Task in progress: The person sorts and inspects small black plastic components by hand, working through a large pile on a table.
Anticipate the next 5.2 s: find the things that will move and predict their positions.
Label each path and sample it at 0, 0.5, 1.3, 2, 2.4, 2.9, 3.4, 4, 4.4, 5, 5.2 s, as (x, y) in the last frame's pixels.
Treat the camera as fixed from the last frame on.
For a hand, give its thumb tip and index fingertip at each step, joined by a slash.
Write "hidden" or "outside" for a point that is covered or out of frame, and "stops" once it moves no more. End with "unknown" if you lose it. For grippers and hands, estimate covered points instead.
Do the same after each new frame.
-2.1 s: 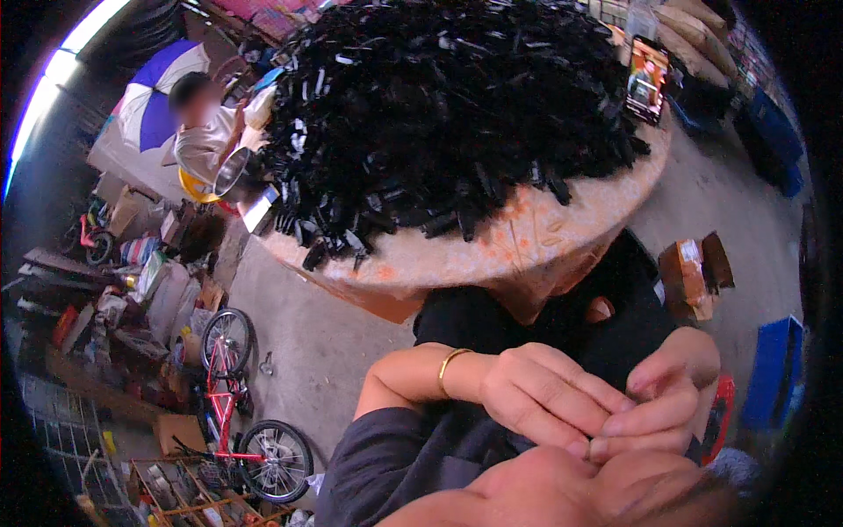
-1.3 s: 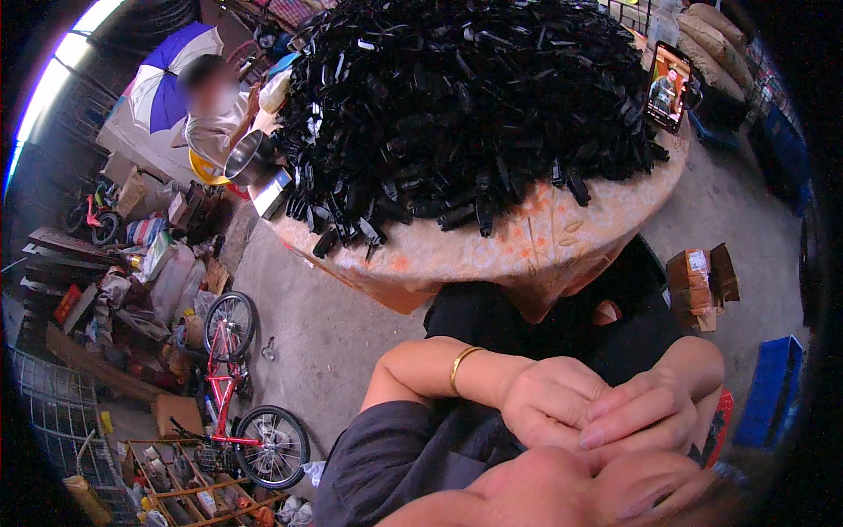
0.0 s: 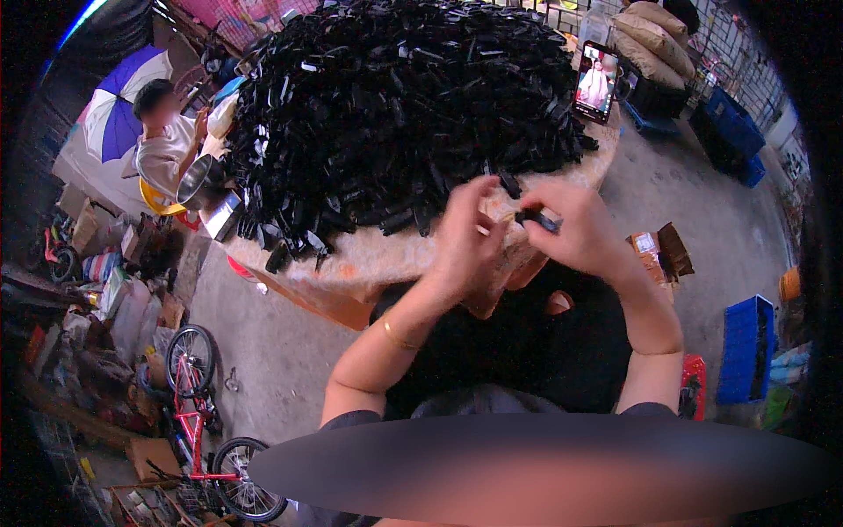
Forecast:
small black plastic component: hidden hidden (458, 182) (479, 199) (488, 208) hidden hidden hidden hidden hidden hidden
small black plastic component: hidden hidden hidden hidden hidden hidden hidden (452, 199) (446, 192) (476, 205) (479, 192)
thin black plastic component: hidden hidden hidden hidden hidden hidden hidden hidden (496, 207) (500, 193) (510, 180)
left hand: (499, 217)/(495, 188) (424, 224)/(425, 197) (461, 197)/(449, 174) (469, 196)/(469, 173) (470, 208)/(481, 186) (454, 215)/(463, 184) (457, 204)/(442, 175) (449, 218)/(451, 189) (447, 191)/(441, 172) (456, 180)/(483, 184) (477, 199)/(480, 175)
right hand: (532, 220)/(529, 199) (466, 150)/(466, 139) (477, 192)/(469, 173) (483, 209)/(483, 181) (484, 228)/(478, 189) (520, 228)/(522, 214) (435, 78)/(441, 67) (475, 163)/(472, 147) (502, 217)/(489, 194) (501, 203)/(492, 179) (511, 191)/(506, 168)

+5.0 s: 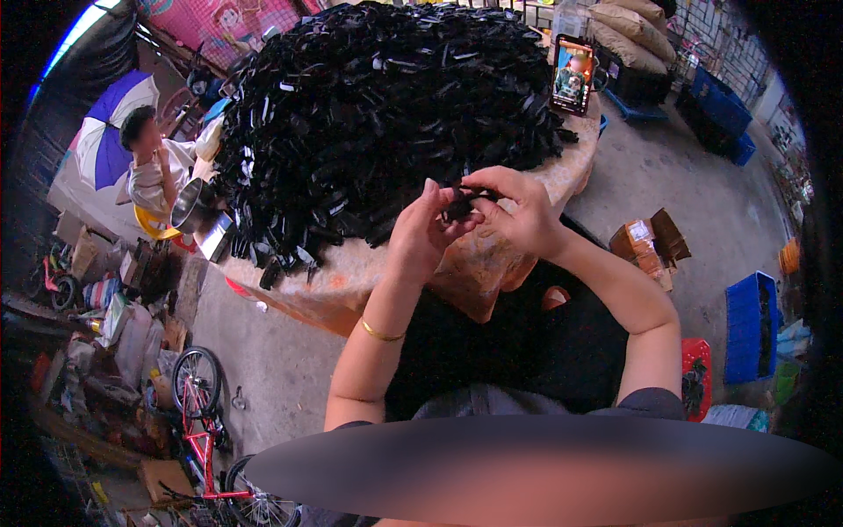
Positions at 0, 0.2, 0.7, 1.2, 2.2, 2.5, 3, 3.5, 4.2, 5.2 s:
thin black plastic component: (479, 194) (489, 180) (474, 200) (478, 212) hidden hidden hidden hidden hidden hidden
small black plastic component: hidden hidden hidden hidden hidden hidden (445, 194) (440, 186) (460, 198) (469, 209)
left hand: (435, 185)/(463, 187) (457, 202)/(459, 178) (459, 204)/(454, 179) (453, 213)/(462, 189) (462, 209)/(456, 184) (465, 214)/(461, 204) (451, 204)/(442, 174) (449, 197)/(443, 177) (458, 205)/(453, 182) (475, 216)/(463, 179)
right hand: (481, 203)/(470, 181) (490, 191)/(484, 169) (475, 208)/(472, 185) (470, 231)/(464, 191) (692, 421)/(687, 391) (462, 111)/(441, 99) (400, 87)/(392, 73) (451, 126)/(443, 120) (471, 196)/(467, 194) (465, 227)/(459, 206)

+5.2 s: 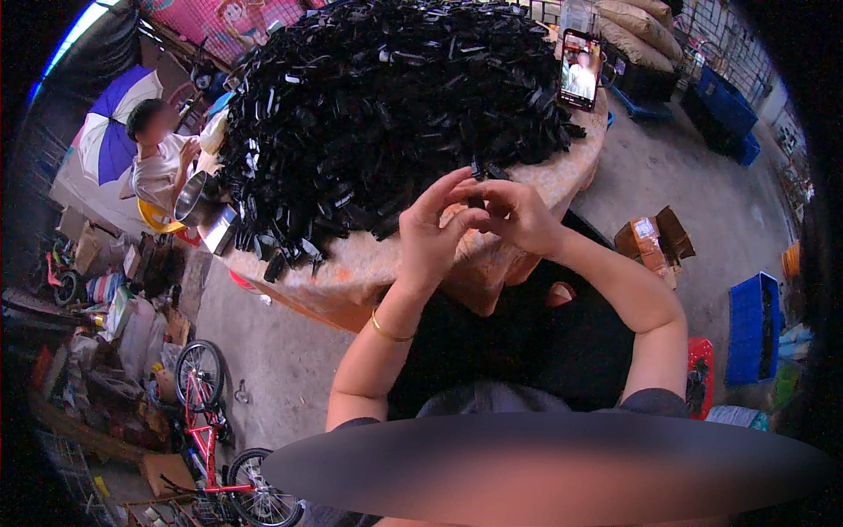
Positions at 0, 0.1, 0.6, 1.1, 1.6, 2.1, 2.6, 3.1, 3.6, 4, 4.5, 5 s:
small black plastic component: hidden hidden hidden (434, 189) (426, 183) (440, 191) (440, 197) (454, 189) (460, 192) (488, 209) hidden hidden
thin black plastic component: hidden hidden hidden hidden hidden (486, 147) (470, 174) (471, 190) (466, 195) (492, 209) hidden hidden
left hand: (481, 210)/(470, 172) (486, 218)/(467, 173) (400, 230)/(400, 217) (435, 197)/(431, 178) (407, 186)/(408, 167) (445, 200)/(446, 177) (428, 185)/(436, 166) (449, 202)/(451, 180) (447, 194)/(447, 170) (463, 207)/(468, 184) (459, 203)/(460, 187) (437, 202)/(416, 176)
right hand: (471, 221)/(466, 200) (476, 229)/(469, 210) (468, 185)/(467, 171) (399, 98)/(388, 87) (449, 176)/(426, 162) (479, 148)/(476, 127) (479, 188)/(468, 161) (480, 203)/(466, 176) (467, 203)/(462, 173) (496, 224)/(487, 203) (466, 156)/(465, 147) (465, 181)/(461, 176)

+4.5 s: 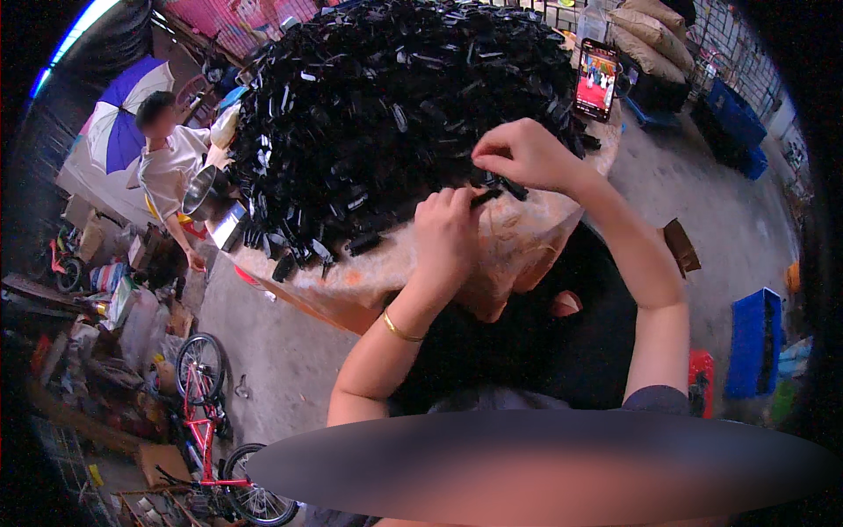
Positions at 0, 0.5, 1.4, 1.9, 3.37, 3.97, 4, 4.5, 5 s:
small black plastic component: hidden (441, 201) (473, 187) (478, 197) hidden hidden hidden hidden hidden
small black plastic component: hidden hidden hidden hidden (461, 208) (459, 197) (461, 198) (479, 197) (478, 195)
left hand: (473, 210)/(474, 194) (450, 208)/(430, 181) (471, 198)/(465, 174) (465, 197)/(466, 176) (471, 210)/(458, 195) (444, 185)/(449, 168) (441, 185)/(447, 169) (475, 210)/(480, 190) (473, 201)/(471, 179)
right hand: (482, 163)/(481, 154) (480, 188)/(475, 183) (489, 199)/(486, 174) (478, 209)/(478, 185) (425, 61)/(412, 42) (485, 195)/(477, 187) (488, 202)/(480, 195) (498, 195)/(486, 192) (487, 201)/(487, 186)

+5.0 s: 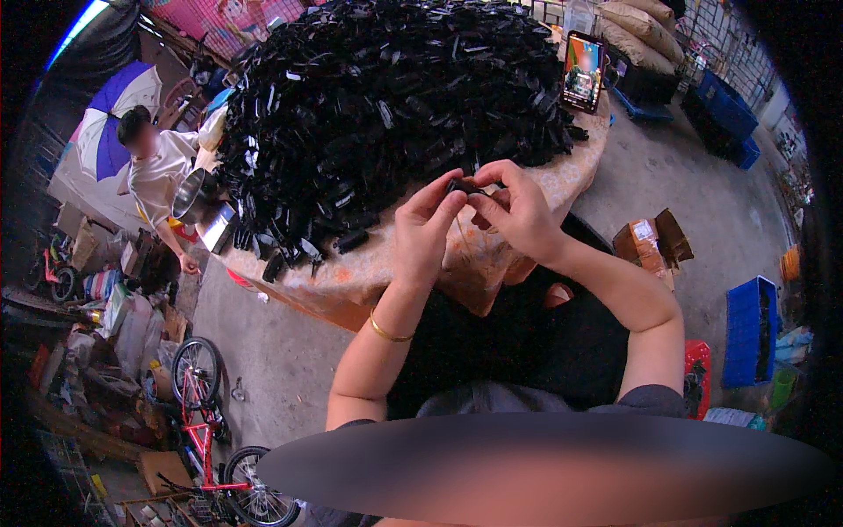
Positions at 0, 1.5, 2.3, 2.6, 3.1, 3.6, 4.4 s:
small black plastic component: hidden (431, 181) (427, 186) (440, 188) (435, 183) (449, 168) (480, 182)
left hand: (461, 194)/(459, 173) (424, 163)/(434, 155) (419, 170)/(427, 162) (431, 168)/(440, 160) (438, 173)/(443, 165) (442, 172)/(447, 159) (475, 195)/(468, 166)
right hand: (475, 194)/(475, 179) (372, 59)/(365, 33) (360, 59)/(360, 43) (405, 103)/(393, 81) (455, 142)/(437, 128) (475, 165)/(467, 155) (494, 183)/(488, 175)

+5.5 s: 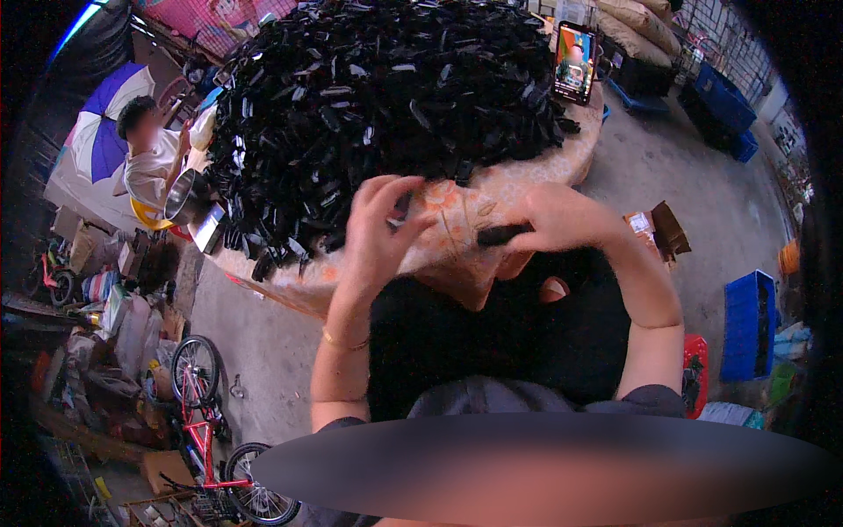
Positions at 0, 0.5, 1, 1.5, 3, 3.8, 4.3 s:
small black plastic component: hidden (429, 208) (434, 167) (458, 176) (509, 237) hidden hidden
small black plastic component: hidden hidden hidden hidden (413, 188) (416, 180) (443, 179)
left hand: (424, 218)/(419, 183) (423, 221)/(424, 199) (450, 176)/(437, 151) (465, 189)/(456, 161) (401, 192)/(402, 171) (430, 186)/(421, 170) (437, 186)/(432, 170)
right hand: (507, 249)/(497, 229) (432, 127)/(440, 110) (458, 127)/(438, 94) (473, 169)/(466, 168) (521, 250)/(522, 231) (452, 125)/(450, 116) (459, 173)/(451, 170)

